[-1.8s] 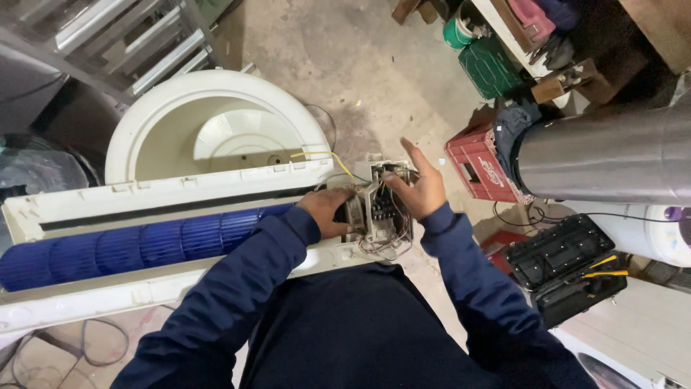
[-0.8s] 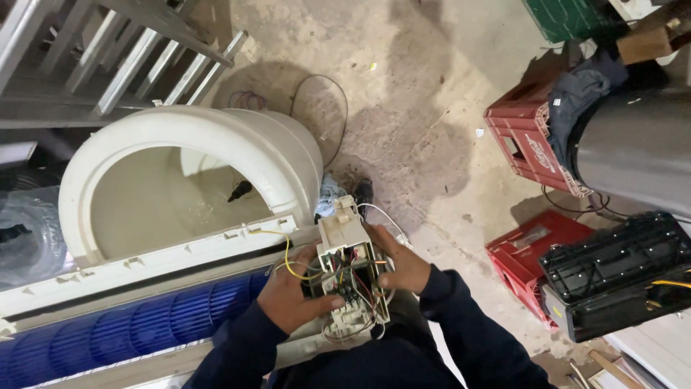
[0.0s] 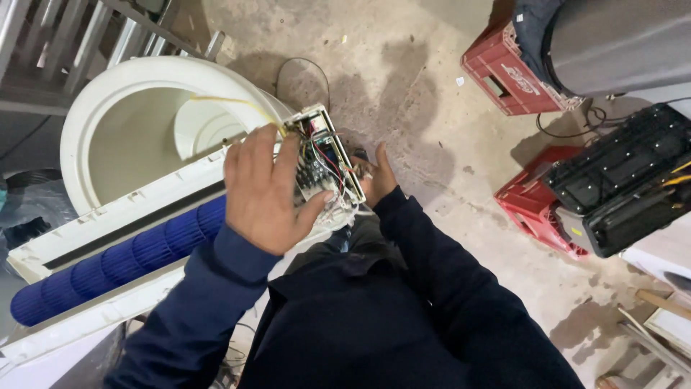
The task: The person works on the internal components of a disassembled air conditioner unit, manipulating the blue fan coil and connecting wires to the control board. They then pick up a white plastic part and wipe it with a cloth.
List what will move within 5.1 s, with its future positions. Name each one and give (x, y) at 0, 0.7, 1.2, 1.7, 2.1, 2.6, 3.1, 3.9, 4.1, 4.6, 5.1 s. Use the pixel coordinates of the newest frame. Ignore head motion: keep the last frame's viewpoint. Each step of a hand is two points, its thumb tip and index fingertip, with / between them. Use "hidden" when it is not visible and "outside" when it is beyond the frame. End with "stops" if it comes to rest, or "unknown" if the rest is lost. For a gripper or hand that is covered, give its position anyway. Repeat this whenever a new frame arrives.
white control box with wires: (318, 162) (320, 153) (324, 157) (330, 164) (322, 169) (334, 161) (355, 158) (353, 139) (363, 138) (349, 146) (340, 136)
left hand: (331, 193)/(291, 136) (354, 172)/(341, 147) (365, 170)/(347, 146) (367, 179)/(351, 154) (313, 183)/(318, 162) (270, 221)/(238, 190) (277, 231)/(247, 191) (271, 233)/(240, 193) (271, 227)/(241, 187) (249, 231)/(215, 193) (269, 299)/(248, 308)
right hand: (384, 143)/(341, 157) (388, 143)/(339, 151) (375, 154)/(341, 153) (376, 150)/(342, 153) (368, 153)/(338, 160) (354, 194)/(370, 147) (355, 192)/(358, 154) (295, 142)/(345, 89) (316, 131)/(359, 98) (313, 146)/(356, 104) (411, 196)/(432, 167)

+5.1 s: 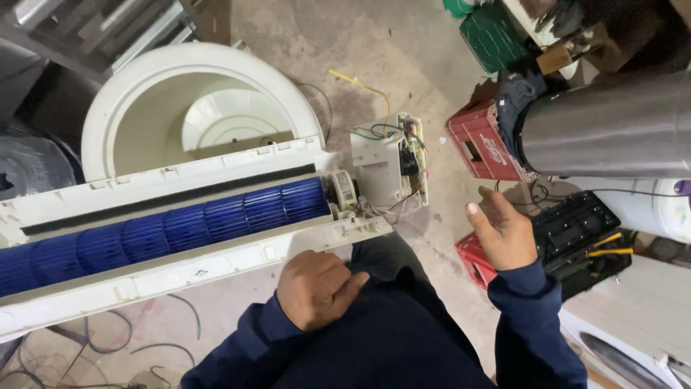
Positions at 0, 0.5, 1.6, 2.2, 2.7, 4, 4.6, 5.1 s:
cream curved plastic cover: hidden hidden outside outside outside (439, 380) outside outside
left hand: (363, 279)/(341, 286) (486, 180)/(477, 183) outside outside outside (422, 369)/(385, 349) outside/(343, 377) outside/(332, 387)
right hand: (473, 208)/(484, 189) (572, 94)/(579, 76) outside outside outside (438, 259)/(419, 252) (330, 262)/(322, 248) (296, 257)/(289, 248)

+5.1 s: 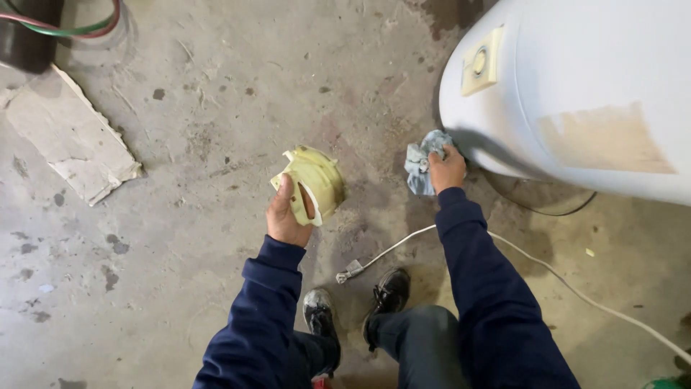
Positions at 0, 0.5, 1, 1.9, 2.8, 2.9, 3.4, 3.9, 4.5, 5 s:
cream curved plastic cover: (312, 185) (129, 230) hidden hidden (371, 316) outside outside outside hidden outside
light blue cloth: (428, 162) (516, 264) (391, 333) outside (476, 350) (461, 337) outside outside outside outside
left hand: (283, 179)/(306, 195) (99, 167)/(173, 168) unknown
right hand: (433, 154)/(443, 146) outside unknown

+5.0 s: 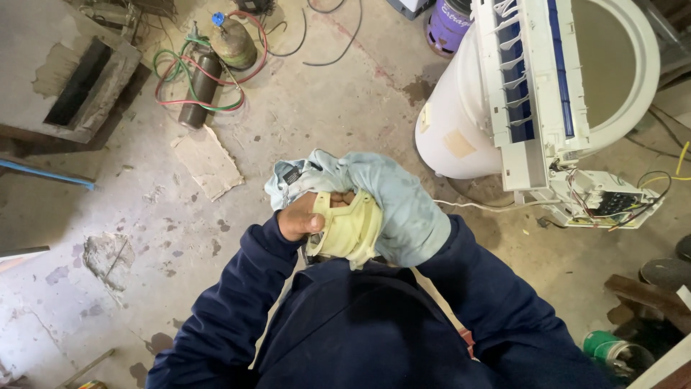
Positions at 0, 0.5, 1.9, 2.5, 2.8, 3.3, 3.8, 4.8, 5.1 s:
cream curved plastic cover: (348, 229) (347, 195) (343, 184) (344, 170) (342, 174) (339, 181) (341, 160) (326, 150) (331, 162)
light blue cloth: (391, 202) (406, 206) (401, 215) (408, 210) (402, 205) (394, 218) (399, 200) (408, 213) (388, 197)
left hand: (317, 229)/(355, 219) (344, 191)/(360, 169) (312, 142)/(358, 143) (340, 198)/(349, 146) (335, 195)/(359, 170) (338, 191)/(358, 169) (340, 180)/(343, 145) (314, 170)/(304, 132) (313, 173)/(336, 158)
right hand: (340, 203)/(328, 188) (378, 185)/(408, 162) (361, 229)/(349, 219) (348, 197)/(353, 181) (361, 212)/(354, 199) (374, 218)/(370, 187) (339, 197)/(344, 188) (386, 214)/(379, 187) (366, 187)/(367, 174)

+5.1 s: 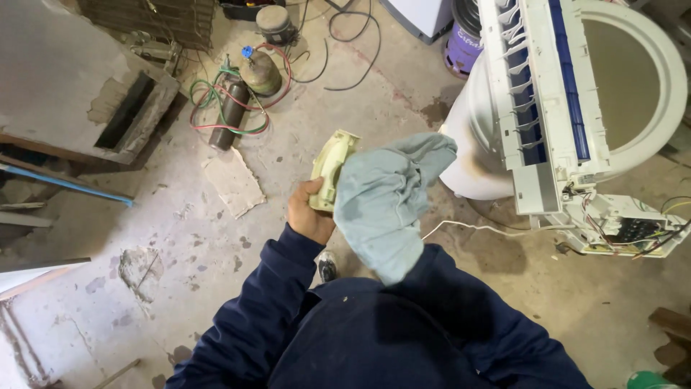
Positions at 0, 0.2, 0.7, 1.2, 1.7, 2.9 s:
cream curved plastic cover: (333, 170) (331, 158) (322, 163) (327, 162) (344, 188) (356, 159)
light blue cloth: (387, 202) (378, 193) (362, 213) (371, 196) (403, 182) (393, 219)
left hand: (315, 181)/(337, 165) (319, 173)/(336, 163) (312, 175)/(337, 160) (310, 169)/(328, 153) (324, 176)/(356, 183) (332, 165)/(353, 156)
right hand: (364, 192)/(365, 179) (344, 210)/(350, 202) (338, 208)/(337, 192) (343, 200)/(347, 187) (374, 196)/(370, 176) (367, 205)/(369, 190)

